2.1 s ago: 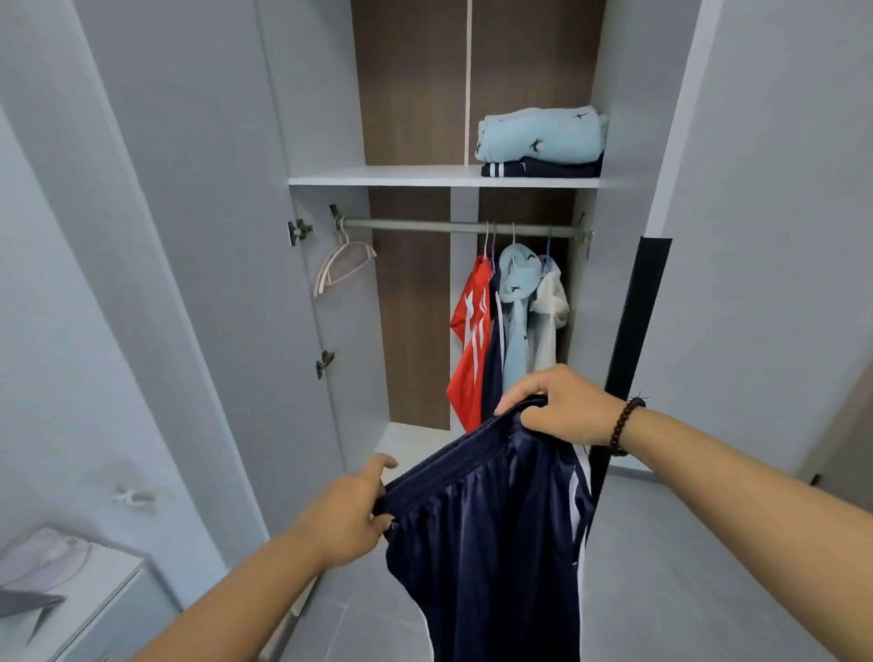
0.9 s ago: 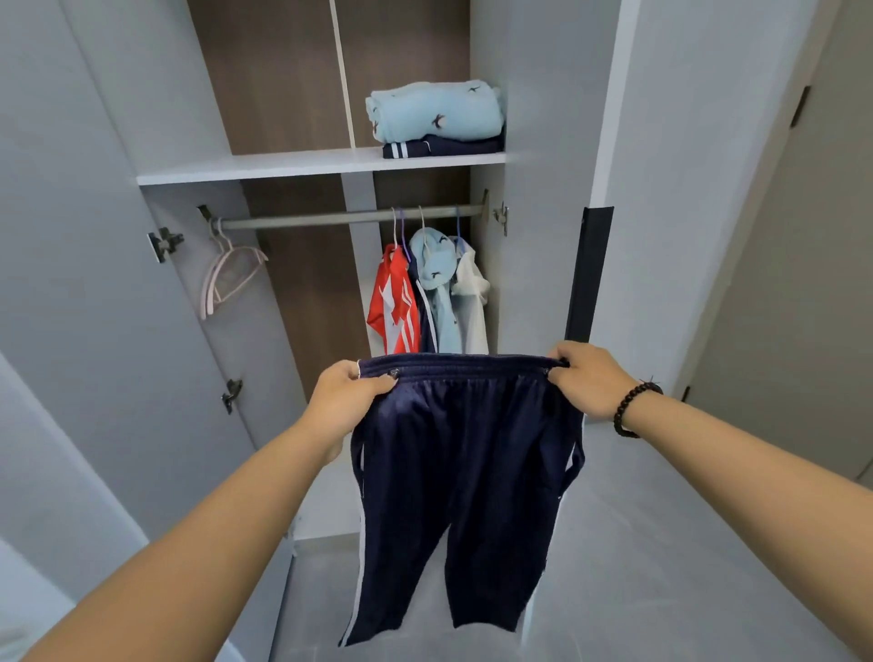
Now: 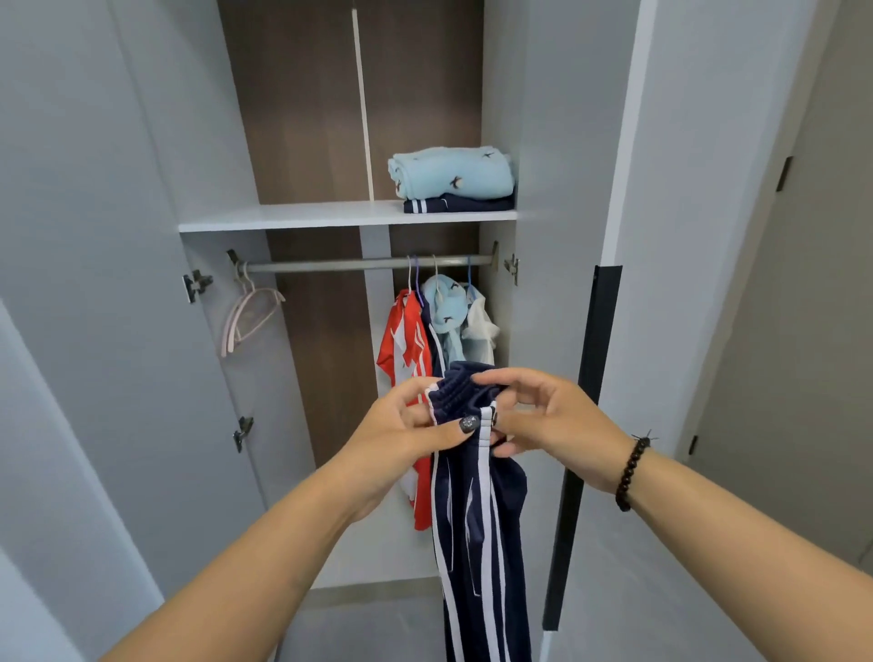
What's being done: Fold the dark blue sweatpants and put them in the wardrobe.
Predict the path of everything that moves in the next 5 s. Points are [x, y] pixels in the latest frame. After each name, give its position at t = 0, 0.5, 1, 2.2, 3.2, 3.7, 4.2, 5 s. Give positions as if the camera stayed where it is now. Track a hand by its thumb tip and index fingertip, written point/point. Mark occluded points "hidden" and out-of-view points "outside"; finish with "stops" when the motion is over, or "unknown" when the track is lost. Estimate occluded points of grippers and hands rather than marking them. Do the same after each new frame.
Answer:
dark blue striped sweatpants: [479, 512] [408, 542] [346, 550] outside hidden hidden hidden hidden
left hand: [471, 426]/[463, 390] [401, 440]/[409, 415] [304, 431]/[319, 396] outside unknown
right hand: [489, 423]/[471, 385] [425, 437]/[430, 417] [380, 437]/[387, 423] outside unknown

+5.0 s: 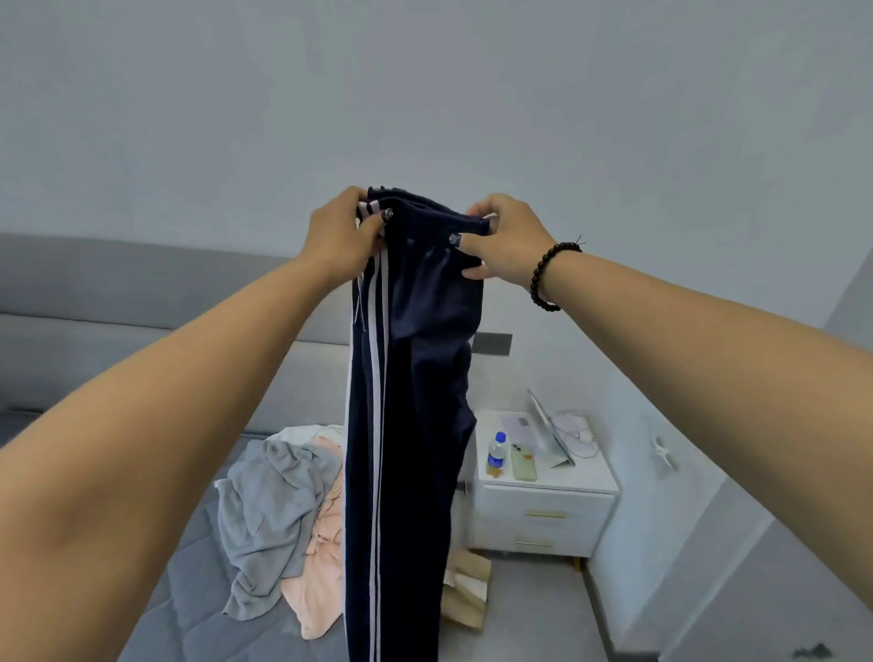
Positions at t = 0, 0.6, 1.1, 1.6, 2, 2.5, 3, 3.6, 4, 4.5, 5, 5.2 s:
dark blue striped sweatpants: [411, 423] [303, 355] outside outside outside outside outside outside outside outside outside outside
left hand: [381, 213]/[377, 212] [209, 190]/[214, 176] outside outside outside outside outside outside outside outside outside outside
right hand: [459, 241]/[465, 225] [361, 225]/[375, 198] outside outside [335, 660]/[328, 646] outside outside outside [312, 647]/[328, 608] outside outside outside

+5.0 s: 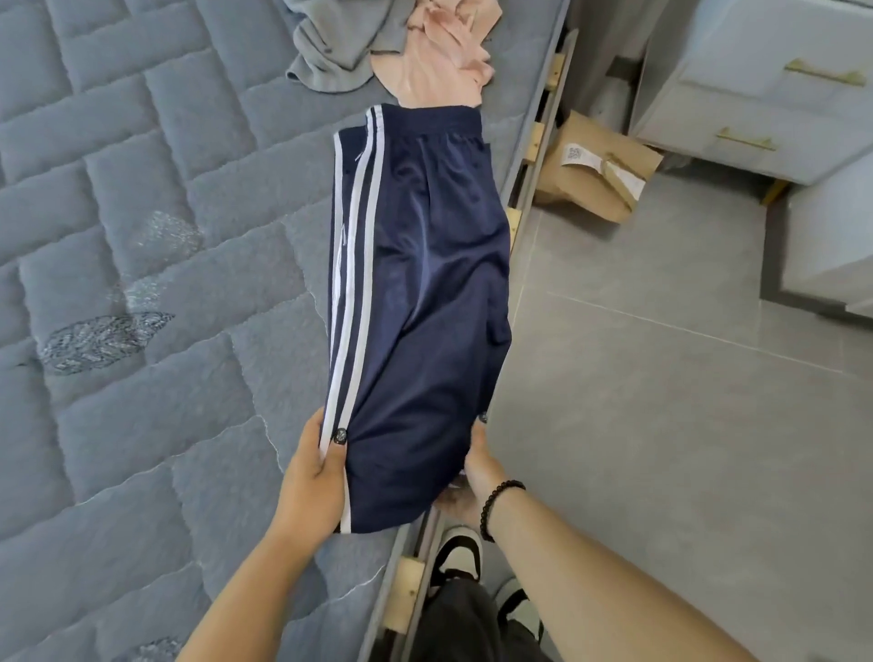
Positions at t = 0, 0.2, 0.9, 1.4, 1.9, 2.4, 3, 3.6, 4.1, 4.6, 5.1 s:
dark blue striped sweatpants: [416, 314] [414, 321] [410, 290] [416, 234] [418, 248] [651, 209] hidden hidden hidden hidden hidden
left hand: [340, 433]/[345, 398] [335, 445]/[346, 431] [275, 349]/[258, 306] [393, 249]/[355, 225] [387, 277]/[373, 285] [603, 167]/[575, 192] unknown
right hand: [468, 411]/[436, 449] [465, 427]/[454, 423] [571, 338]/[563, 332] [461, 236]/[494, 251] [473, 290]/[485, 293] [738, 220]/[734, 232] unknown

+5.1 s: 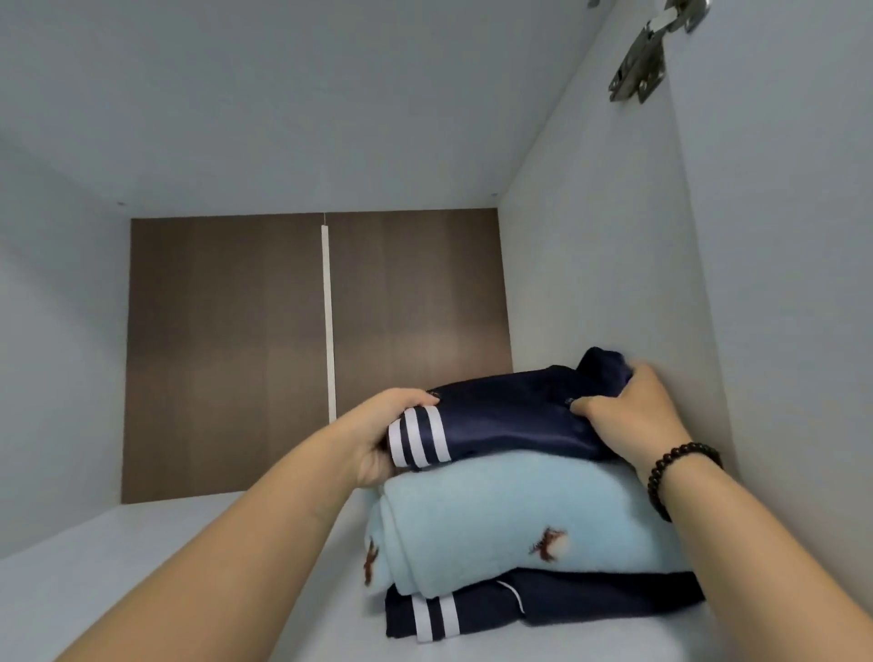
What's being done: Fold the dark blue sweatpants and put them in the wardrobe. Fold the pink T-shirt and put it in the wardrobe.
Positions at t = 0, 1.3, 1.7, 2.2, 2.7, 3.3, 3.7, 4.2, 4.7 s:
dark blue striped sweatpants: [507, 416] [524, 436] [524, 436] [524, 436] hidden hidden hidden hidden hidden
left hand: [443, 410]/[446, 421] [376, 526]/[361, 467] unknown
right hand: [573, 409]/[601, 385] [536, 532]/[583, 461] outside unknown

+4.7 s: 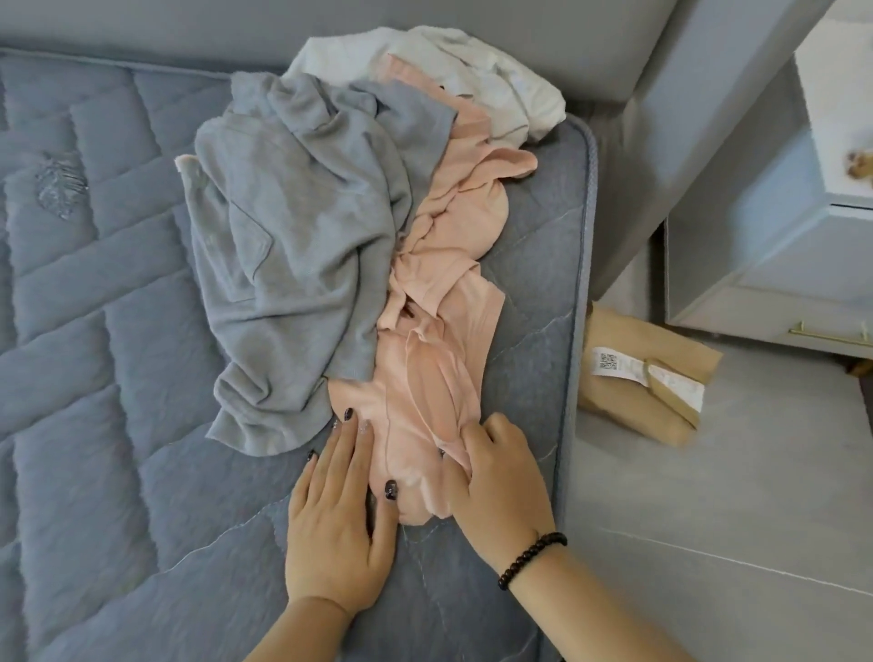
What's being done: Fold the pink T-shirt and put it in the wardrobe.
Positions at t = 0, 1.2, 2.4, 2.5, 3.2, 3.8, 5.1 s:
pink T-shirt with dog print: [439, 300] hidden [389, 541] [385, 556] outside outside outside
gray garment: [303, 246] [303, 246] [379, 206] [352, 111] [314, 156] stops
left hand: [385, 486]/[371, 427] outside [49, 119]/outside [132, 72]/outside outside outside outside

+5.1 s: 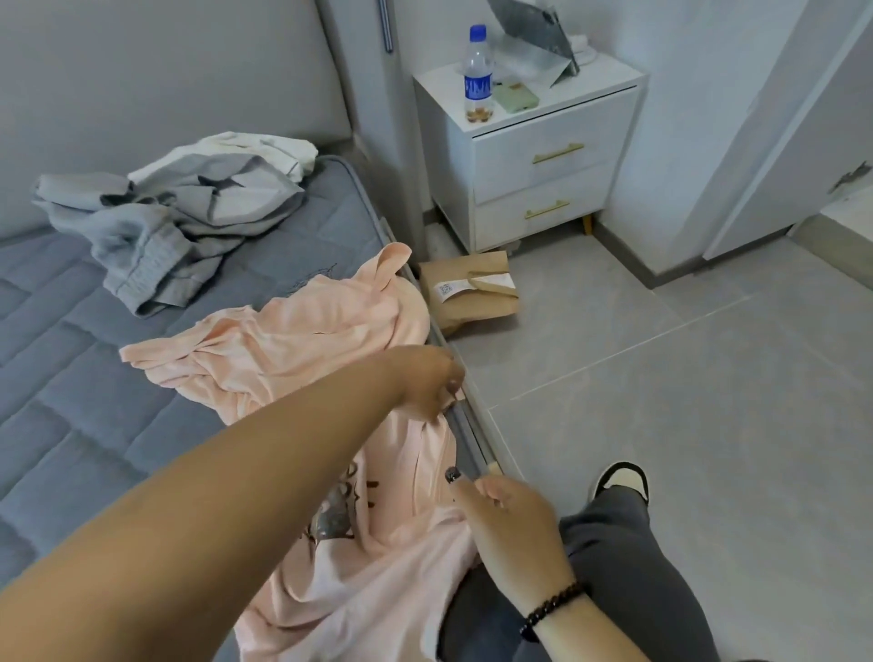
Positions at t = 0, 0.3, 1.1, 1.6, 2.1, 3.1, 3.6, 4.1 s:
pink T-shirt with dog print: [362, 464] [355, 493] outside hidden hidden hidden [117, 568] [116, 474]
left hand: [438, 412]/[451, 390] [386, 397]/[364, 382] unknown
right hand: [454, 472]/[485, 527] [485, 492]/[499, 490] unknown

